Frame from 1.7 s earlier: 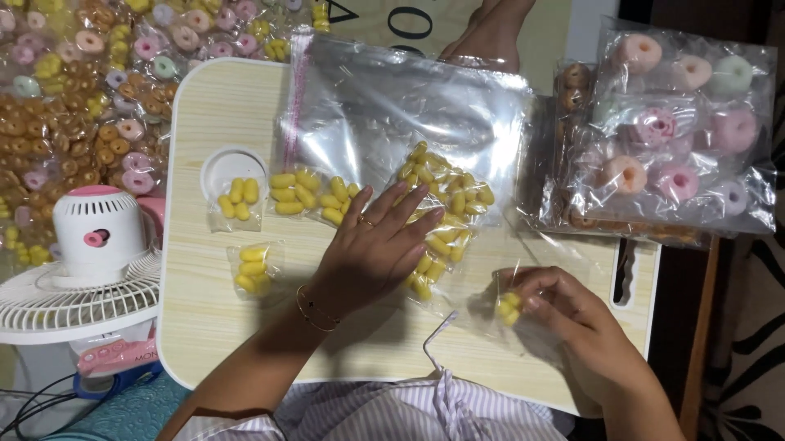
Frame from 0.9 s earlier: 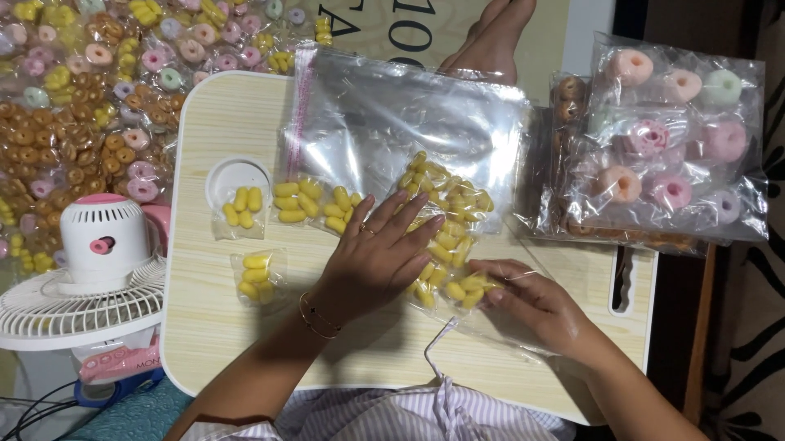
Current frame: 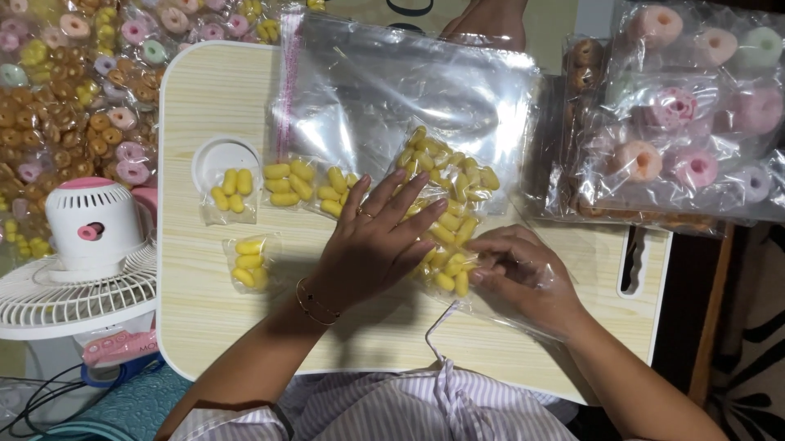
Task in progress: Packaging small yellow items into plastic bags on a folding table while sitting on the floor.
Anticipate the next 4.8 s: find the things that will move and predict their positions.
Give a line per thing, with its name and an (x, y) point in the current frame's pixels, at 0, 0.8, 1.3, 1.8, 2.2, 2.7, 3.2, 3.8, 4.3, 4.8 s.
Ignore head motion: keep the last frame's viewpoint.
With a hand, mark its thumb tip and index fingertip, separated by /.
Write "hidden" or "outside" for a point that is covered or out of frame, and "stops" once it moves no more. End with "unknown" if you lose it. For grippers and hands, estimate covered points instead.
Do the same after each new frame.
small clear packet of yellow pieces: (453, 271) (448, 273) (450, 272) (441, 267) (437, 265) (434, 264) (436, 270) hidden hidden hidden
left hand: (433, 244)/(439, 204) (443, 262)/(458, 225) (439, 264)/(454, 225) (445, 283)/(463, 237) (447, 282)/(460, 239) (444, 282)/(458, 237) (440, 262)/(454, 237) (449, 270)/(458, 237) (438, 258)/(454, 218) (461, 247)/(480, 196)
right hand: (474, 277)/(469, 250) (468, 286)/(467, 280) (485, 276)/(477, 267) (466, 289)/(454, 263) (459, 297)/(450, 276) (460, 288)/(460, 274) (459, 293)/(453, 284) (457, 298)/(438, 276) (478, 294)/(461, 267) (484, 283)/(471, 228)

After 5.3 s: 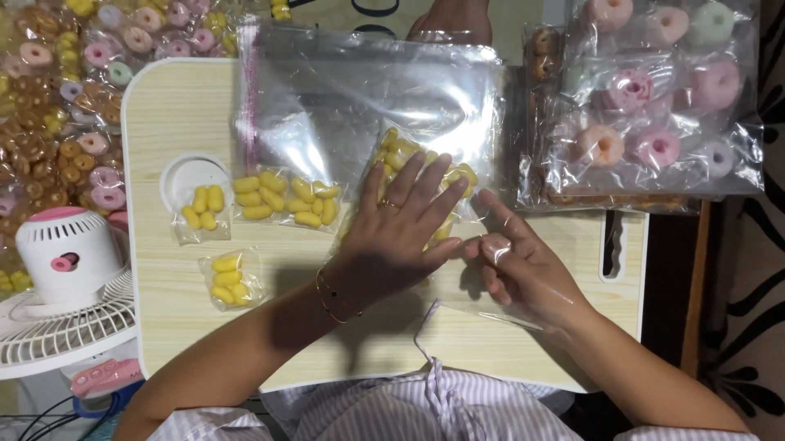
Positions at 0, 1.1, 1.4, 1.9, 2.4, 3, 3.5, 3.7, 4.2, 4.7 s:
large clear bag of yellow packets: (445, 233) (463, 240) (430, 280) stops
left hand: (460, 240)/(460, 182) (472, 256)/(478, 176) (414, 305)/(416, 215) (288, 321)/(254, 273) (311, 309)/(273, 260) stops
right hand: (489, 243)/(481, 196) (577, 306)/(568, 277) (633, 306)/(637, 280) (615, 288)/(646, 260) (613, 286)/(641, 253) stops

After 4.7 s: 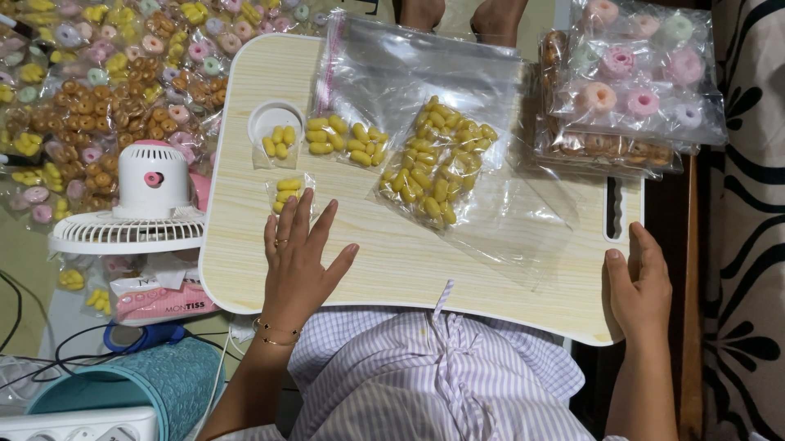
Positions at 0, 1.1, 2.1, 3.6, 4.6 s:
small clear packet of yellow pieces: (288, 194) (288, 194) (503, 194) (498, 206) (492, 210)
left hand: (355, 249)/(331, 202) (354, 248)/(332, 203) (484, 188)/(490, 150) (488, 218)/(486, 195) (481, 197)/(489, 193)
right hand: (614, 257)/(636, 229) (614, 255)/(637, 227) (502, 201)/(506, 168) (514, 207)/(522, 180) (527, 196)/(526, 193)

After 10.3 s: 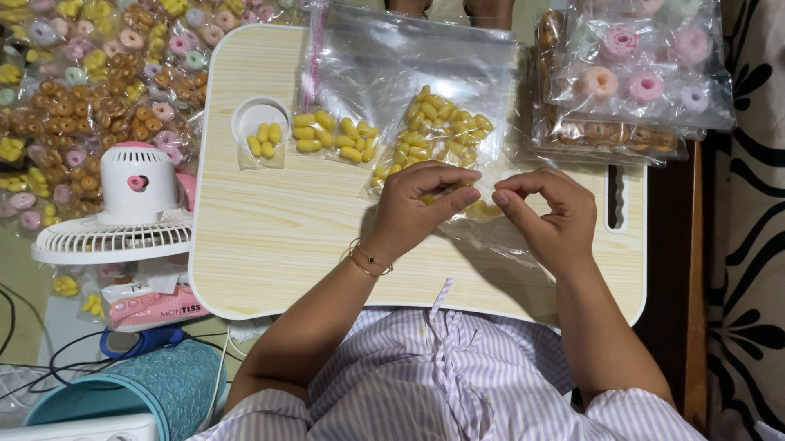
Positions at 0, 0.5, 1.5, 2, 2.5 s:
small clear packet of yellow pieces: (482, 205) (482, 205) (478, 202) (494, 181) (471, 206)
left hand: (476, 197)/(475, 177) (476, 197)/(475, 177) (473, 198)/(473, 188) (502, 238)/(497, 165) (463, 184)/(483, 173)
right hand: (493, 192)/(499, 188) (495, 193)/(500, 189) (496, 192)/(495, 183) (502, 190)/(504, 181) (522, 180)/(520, 166)

